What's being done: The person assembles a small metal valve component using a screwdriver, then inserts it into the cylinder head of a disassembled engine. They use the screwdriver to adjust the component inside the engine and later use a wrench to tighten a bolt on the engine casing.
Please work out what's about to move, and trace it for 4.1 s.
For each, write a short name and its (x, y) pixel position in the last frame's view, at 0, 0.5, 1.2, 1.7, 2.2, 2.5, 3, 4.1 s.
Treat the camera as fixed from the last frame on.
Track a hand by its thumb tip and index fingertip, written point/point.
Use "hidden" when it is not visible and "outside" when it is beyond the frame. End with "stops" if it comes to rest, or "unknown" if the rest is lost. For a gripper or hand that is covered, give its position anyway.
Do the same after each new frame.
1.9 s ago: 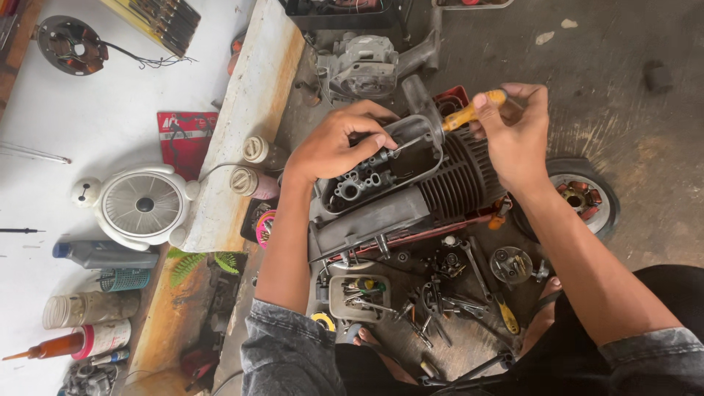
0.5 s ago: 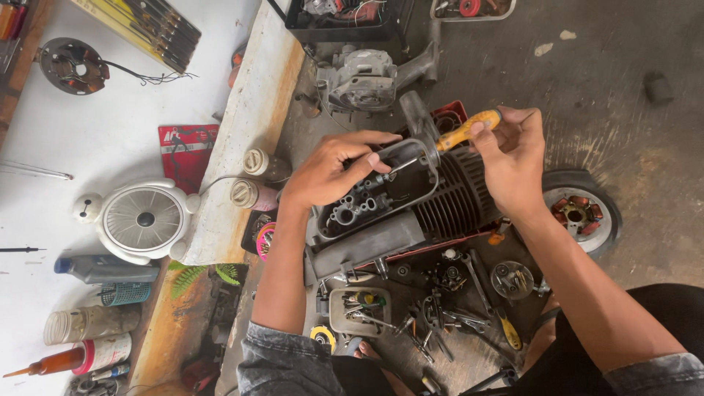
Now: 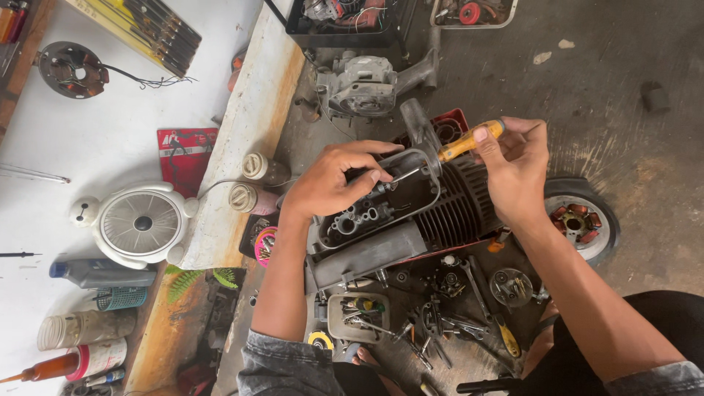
left hand: (377, 171)/(394, 181) (362, 154)/(395, 149) (374, 238)/(384, 153) (319, 179)/(385, 181) (332, 158)/(392, 178) (339, 158)/(389, 179) (343, 155)/(389, 177) (345, 153)/(386, 170)

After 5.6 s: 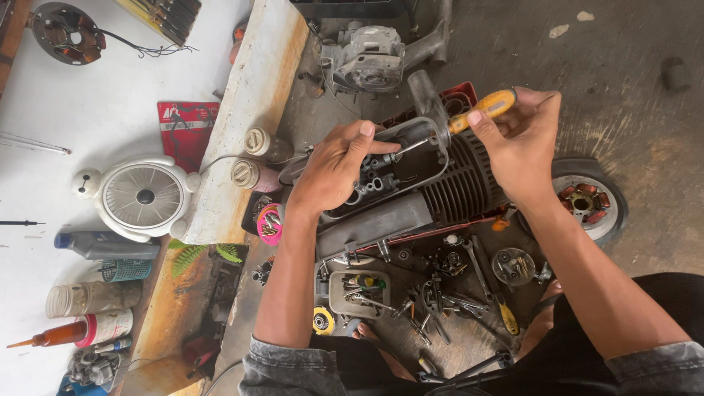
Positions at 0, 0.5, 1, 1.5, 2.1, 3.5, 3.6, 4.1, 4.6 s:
right hand: (477, 111)/(512, 99) (465, 115)/(511, 88) (473, 106)/(482, 101) (470, 108)/(468, 108) (472, 122)/(514, 87) (468, 122)/(513, 96) (469, 119)/(511, 94) (467, 116)/(513, 92) (465, 121)/(515, 94)

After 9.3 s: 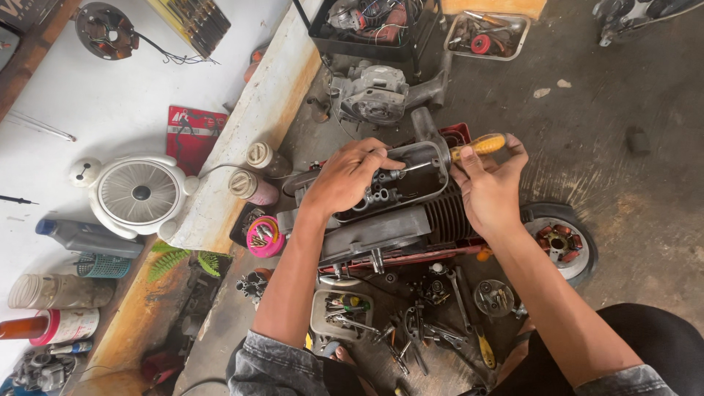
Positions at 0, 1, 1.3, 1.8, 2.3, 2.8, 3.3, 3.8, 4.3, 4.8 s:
right hand: (467, 150)/(503, 136) (469, 150)/(505, 142) (469, 147)/(507, 140) (470, 149)/(506, 139) (474, 148)/(495, 133) (473, 146)/(477, 142) (479, 135)/(487, 166) (472, 134)/(482, 155) (474, 134)/(481, 158) (474, 132)/(484, 161)

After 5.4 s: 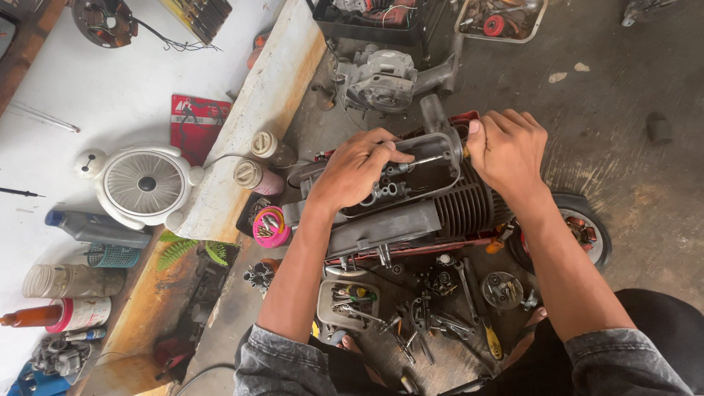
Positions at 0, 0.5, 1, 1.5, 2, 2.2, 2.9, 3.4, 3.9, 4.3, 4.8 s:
yellow-handled screwdriver: (465, 152) (465, 153) (464, 153) (506, 143) (496, 251) (456, 295) hidden hidden hidden hidden (467, 312)
left hand: (390, 137)/(413, 156) (388, 140)/(411, 159) (387, 142)/(410, 158) (363, 148)/(395, 143) (366, 333)/(393, 302) (395, 327)/(411, 318) (370, 300)/(386, 295) (372, 318)/(381, 310) (374, 318)/(383, 312) (379, 318)/(386, 312) (388, 320)/(396, 312)
right hand: (478, 121)/(484, 145) (486, 121)/(492, 153) (484, 117)/(491, 156) (531, 128)/(549, 148) (499, 273)/(514, 276) (461, 312)/(460, 308) (473, 328)/(485, 317) (465, 321)/(468, 305) (455, 325)/(458, 315) (449, 322)/(455, 309) (421, 318)/(419, 309)

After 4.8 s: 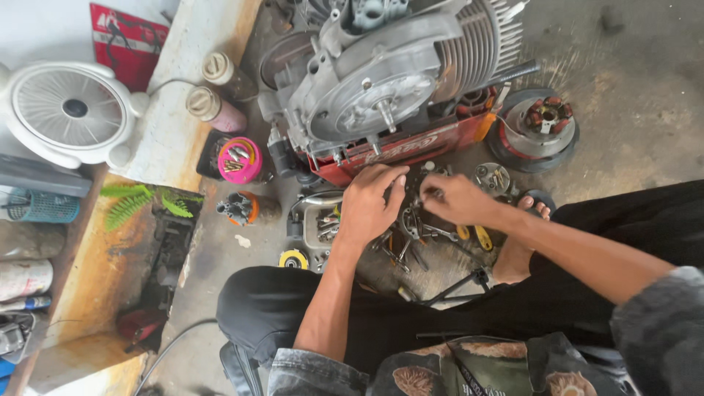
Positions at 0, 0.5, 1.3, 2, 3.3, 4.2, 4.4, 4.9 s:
small steel wrench: (431, 195) (529, 8) outside outside (481, 40) (501, 0) outside (495, 7)
left hand: (402, 177)/(409, 169) (449, 64)/(462, 46) outside (484, 2)/outside (478, 23)/outside (474, 28)/(455, 3) (469, 37)/(452, 4) (470, 30)/(453, 4)
right hand: (423, 202)/(420, 195) (528, 17)/(521, 2) outside outside (488, 65)/(484, 38) (509, 6)/(499, 5) outside/(500, 3) (497, 21)/(497, 11)

